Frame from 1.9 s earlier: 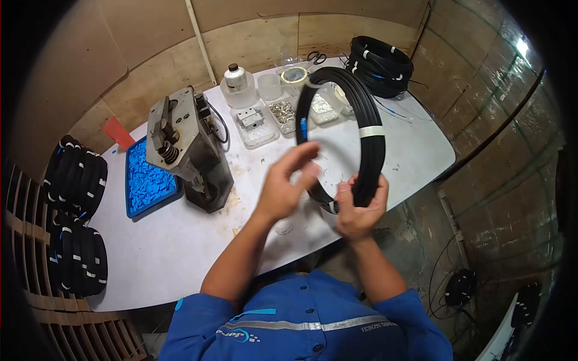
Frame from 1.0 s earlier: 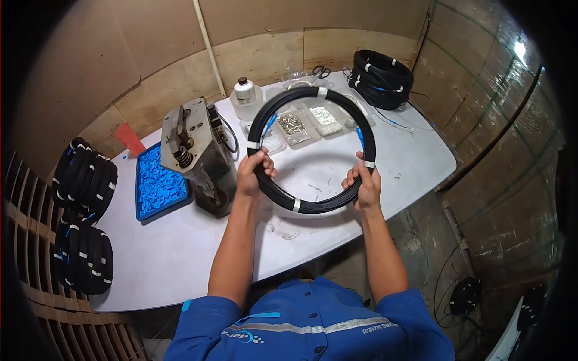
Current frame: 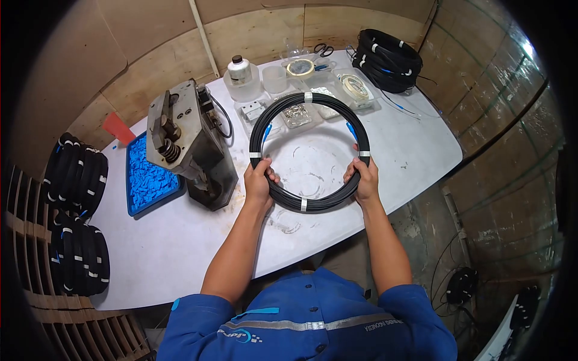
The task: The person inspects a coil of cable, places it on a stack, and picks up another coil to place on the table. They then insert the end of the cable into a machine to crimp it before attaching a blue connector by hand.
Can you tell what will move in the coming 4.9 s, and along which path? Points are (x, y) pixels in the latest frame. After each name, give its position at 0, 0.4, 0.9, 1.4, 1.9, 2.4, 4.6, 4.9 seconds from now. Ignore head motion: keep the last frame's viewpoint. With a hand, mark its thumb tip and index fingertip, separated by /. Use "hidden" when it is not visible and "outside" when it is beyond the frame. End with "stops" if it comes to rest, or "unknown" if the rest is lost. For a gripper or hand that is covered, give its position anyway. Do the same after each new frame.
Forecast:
right hand: (354, 159)/(353, 146) (354, 158)/(351, 159) (354, 156)/(350, 156) stops

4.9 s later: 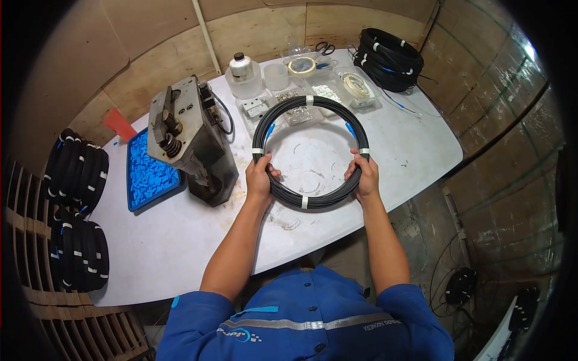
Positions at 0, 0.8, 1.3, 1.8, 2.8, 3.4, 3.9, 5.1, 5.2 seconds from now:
black cable coil with blue connectors: (311, 152) (311, 152) (311, 146) (312, 148) (315, 136) (310, 153) (326, 123) (307, 140) (308, 141)
left hand: (268, 155)/(268, 161) (268, 155)/(268, 161) (268, 154)/(268, 157) (267, 153)/(268, 158) (283, 129)/(275, 109) (235, 146)/(249, 125) (363, 148)/(345, 128) (237, 161)/(247, 146) (235, 157)/(245, 143)
right hand: (355, 155)/(351, 150) (355, 155)/(351, 150) (357, 154)/(353, 150) (364, 158)/(356, 148) (318, 214)/(334, 189) (376, 150)/(368, 133) (302, 191)/(347, 156) (368, 143)/(364, 148) (373, 144)/(367, 149)

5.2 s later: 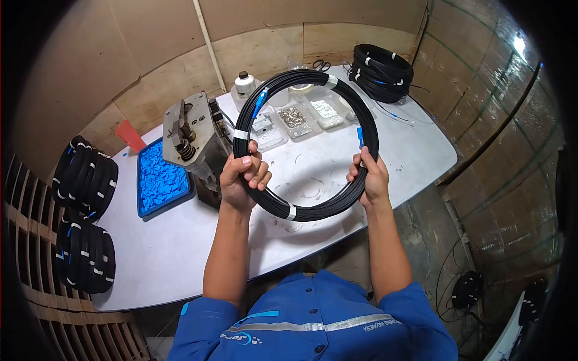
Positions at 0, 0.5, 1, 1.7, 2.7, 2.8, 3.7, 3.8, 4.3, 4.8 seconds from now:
black cable coil with blue connectors: (306, 145) (312, 169) (317, 169) (313, 163) (316, 163) (320, 161) (309, 161) (308, 161) (313, 165) (320, 172)
left hand: (244, 158)/(253, 147) (271, 162)/(269, 144) (271, 158)/(268, 155) (261, 160)/(263, 160) (268, 167)/(270, 163) (266, 163)/(270, 160) (256, 158)/(255, 157) (257, 157)/(256, 154) (264, 152)/(264, 149) (280, 151)/(275, 146)
right hand: (365, 147)/(360, 152) (368, 145)/(362, 143) (362, 133)/(361, 134) (366, 153)/(363, 152) (368, 161)/(369, 152) (376, 160)/(376, 146) (371, 146)/(362, 150) (368, 147)/(361, 151) (377, 151)/(367, 149) (382, 153)/(369, 144)

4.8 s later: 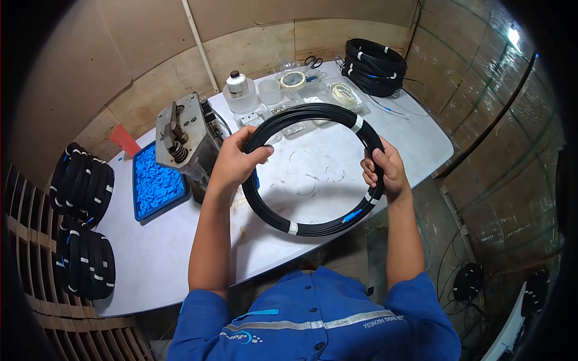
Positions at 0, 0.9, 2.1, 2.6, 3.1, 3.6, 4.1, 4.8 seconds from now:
black cable coil with blue connectors: (313, 169) (316, 166) (316, 143) (313, 144) (301, 142) (308, 142) (308, 160) (305, 154)
left hand: (272, 149)/(268, 145) (288, 155)/(277, 152) (267, 150)/(263, 129) (294, 123)/(283, 103) (280, 117)/(266, 115) (288, 122)/(260, 92) (278, 157)/(275, 137) (267, 146)/(257, 147)
right hand: (376, 147)/(363, 139) (357, 148)/(354, 132) (352, 125)/(353, 118) (344, 127)/(347, 120) (322, 119)/(321, 111) (319, 115)/(328, 99) (338, 150)/(342, 115) (348, 135)/(349, 147)

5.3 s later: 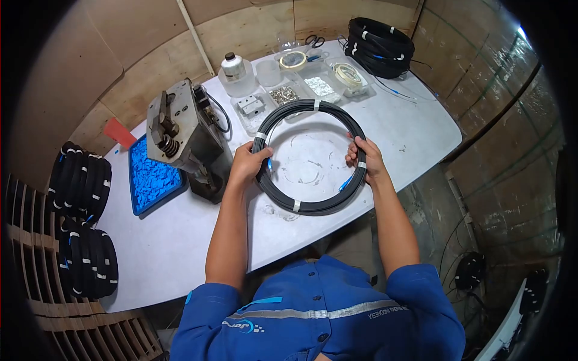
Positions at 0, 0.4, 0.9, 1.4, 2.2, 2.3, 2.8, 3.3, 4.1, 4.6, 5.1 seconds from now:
black cable coil with blue connectors: (309, 157) (309, 161) (309, 160) (309, 162) (313, 137) (313, 132) (313, 134) (309, 155) (306, 159) (304, 160) (274, 169)
left hand: (272, 150)/(269, 150) (273, 157)/(267, 154) (269, 151)/(266, 152) (268, 154)/(268, 156) (225, 132)/(250, 159) (232, 137)/(250, 157) (267, 146)/(259, 149) (228, 147)/(242, 138) (246, 144)/(252, 150) (257, 169)/(257, 175) (225, 193)/(227, 198)
right hand: (357, 136)/(349, 136) (356, 139)/(348, 139) (356, 138)/(352, 141) (357, 137)/(351, 137) (386, 145)/(354, 143) (364, 144)/(351, 156) (362, 138)/(356, 140) (384, 134)/(361, 129) (363, 127)/(356, 135) (367, 130)/(357, 136) (346, 165)/(338, 164)

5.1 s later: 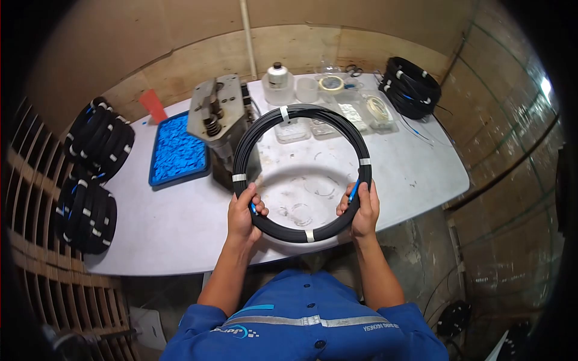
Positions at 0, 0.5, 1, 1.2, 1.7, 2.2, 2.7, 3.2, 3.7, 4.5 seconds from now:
black cable coil with blue connectors: (302, 172) (212, 222) (138, 267) (112, 265) (60, 216) (66, 202) stops
left hand: (251, 183)/(251, 188) (183, 269)/(177, 258) (132, 313)/(119, 302) (110, 306)/(97, 298) (49, 246)/(45, 242) (50, 225)/(50, 228) stops
right hand: (364, 182)/(357, 181) (290, 203)/(280, 197) (182, 228)/(176, 197) (139, 234)/(133, 197) (68, 179)/(69, 164) (73, 171)/(80, 163) (75, 172)/(82, 157) (72, 173)/(83, 161) (75, 173)/(83, 158) (71, 174)/(83, 164)

